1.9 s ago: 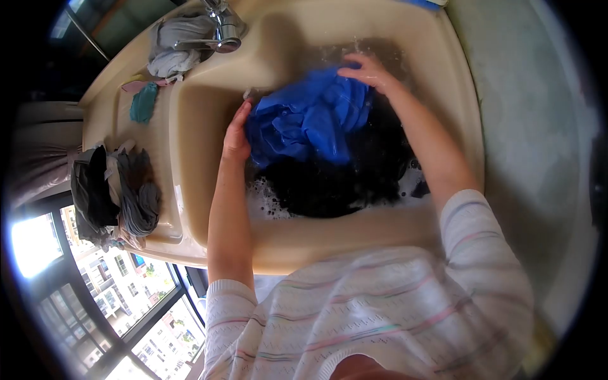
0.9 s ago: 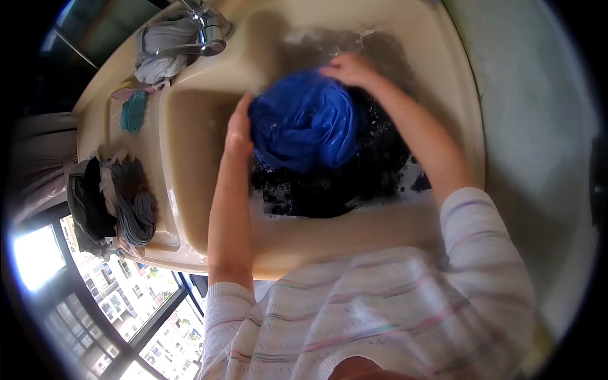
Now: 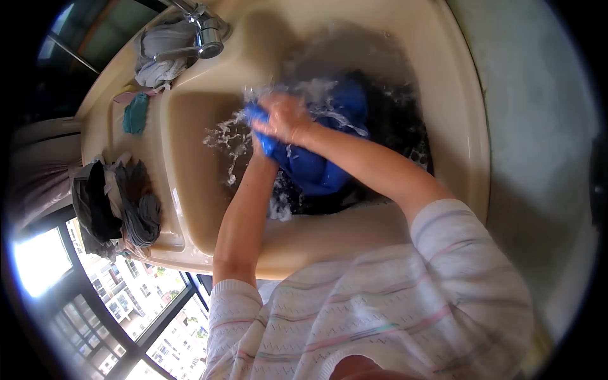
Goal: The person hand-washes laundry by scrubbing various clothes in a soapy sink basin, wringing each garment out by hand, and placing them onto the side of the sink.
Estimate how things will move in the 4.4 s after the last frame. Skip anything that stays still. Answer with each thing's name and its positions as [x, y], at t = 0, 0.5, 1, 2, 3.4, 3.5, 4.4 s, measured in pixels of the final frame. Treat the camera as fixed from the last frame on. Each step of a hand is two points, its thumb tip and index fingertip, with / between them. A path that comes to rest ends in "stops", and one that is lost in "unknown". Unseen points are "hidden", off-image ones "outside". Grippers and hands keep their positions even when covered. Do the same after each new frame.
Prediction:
blue shirt: [312, 152] [342, 121] [331, 130] [341, 108] stops
small beige sock: hidden [301, 111] [284, 116] [250, 127] [253, 123] [255, 123] hidden
left hand: [263, 111]/[277, 101] [323, 140]/[319, 123] [268, 138]/[259, 137] [239, 130]/[239, 119] [238, 114]/[244, 110] [240, 112]/[242, 109] [216, 111]/[236, 102]
right hand: [257, 127]/[264, 110] [345, 69]/[346, 57] [349, 83]/[353, 80] [262, 110]/[255, 104] [242, 101]/[242, 106] [238, 100]/[234, 110] [218, 111]/[227, 107]

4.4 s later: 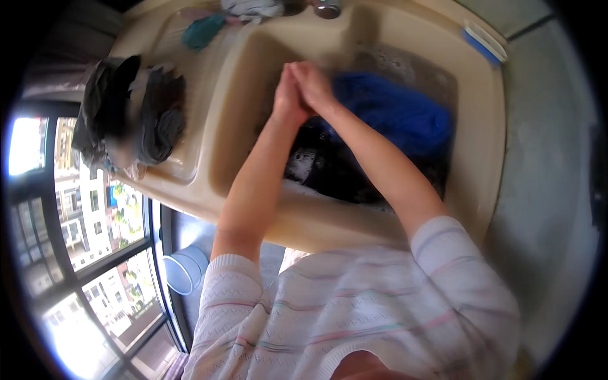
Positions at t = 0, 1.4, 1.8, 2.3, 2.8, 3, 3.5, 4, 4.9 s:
blue shirt: [389, 114] [378, 115] [377, 128] [376, 117] [374, 102] [369, 109] [381, 113] [384, 124] [371, 125]
left hand: [292, 66]/[312, 68] [328, 85]/[330, 81] [338, 69]/[349, 69] [337, 97]/[326, 76] [319, 95]/[317, 66] [304, 111]/[306, 84] [336, 104]/[344, 97] [331, 118]/[328, 107] [322, 136]/[316, 125]
right hand: [293, 67]/[298, 69] [414, 82]/[413, 78] [341, 91]/[351, 84] [390, 76]/[390, 74] [412, 71]/[413, 65] [421, 106]/[414, 99] [417, 113]/[408, 91] [382, 89]/[384, 83] [409, 121]/[409, 109]

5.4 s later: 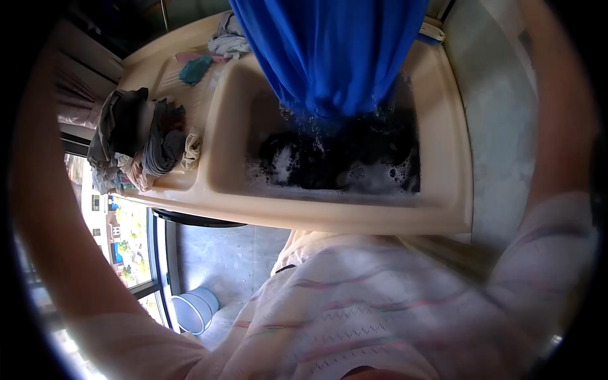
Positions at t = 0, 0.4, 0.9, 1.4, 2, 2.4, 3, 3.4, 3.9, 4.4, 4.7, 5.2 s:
blue shirt: [323, 113] [322, 113] [320, 113] [316, 109] [318, 95] [315, 102] [302, 10] [324, 103] [309, 117] [291, 61] [313, 113] [288, 110]

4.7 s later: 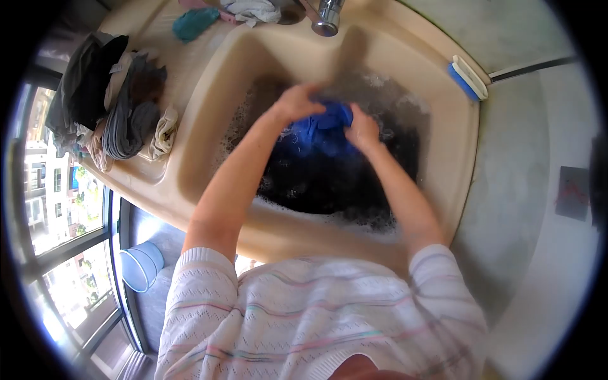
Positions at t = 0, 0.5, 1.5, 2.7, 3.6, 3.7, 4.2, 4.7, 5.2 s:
blue shirt: [323, 125] [301, 124] [382, 93] [416, 75] [356, 110] [359, 107] [369, 119] [391, 144] [380, 120]
left hand: [324, 117]/[322, 91] [298, 92]/[319, 93] [396, 98]/[393, 27] [319, 91]/[327, 114] [333, 93]/[357, 85] [333, 96]/[358, 87] [389, 154]/[373, 122] [372, 180]/[373, 154] [323, 88]/[356, 100]
right hand: [347, 125]/[349, 102] [312, 128]/[299, 104] [409, 83]/[402, 47] [475, 66]/[458, 34] [342, 99]/[351, 76] [336, 100]/[350, 73] [378, 79]/[365, 84] [421, 108]/[375, 108] [412, 117]/[407, 96]

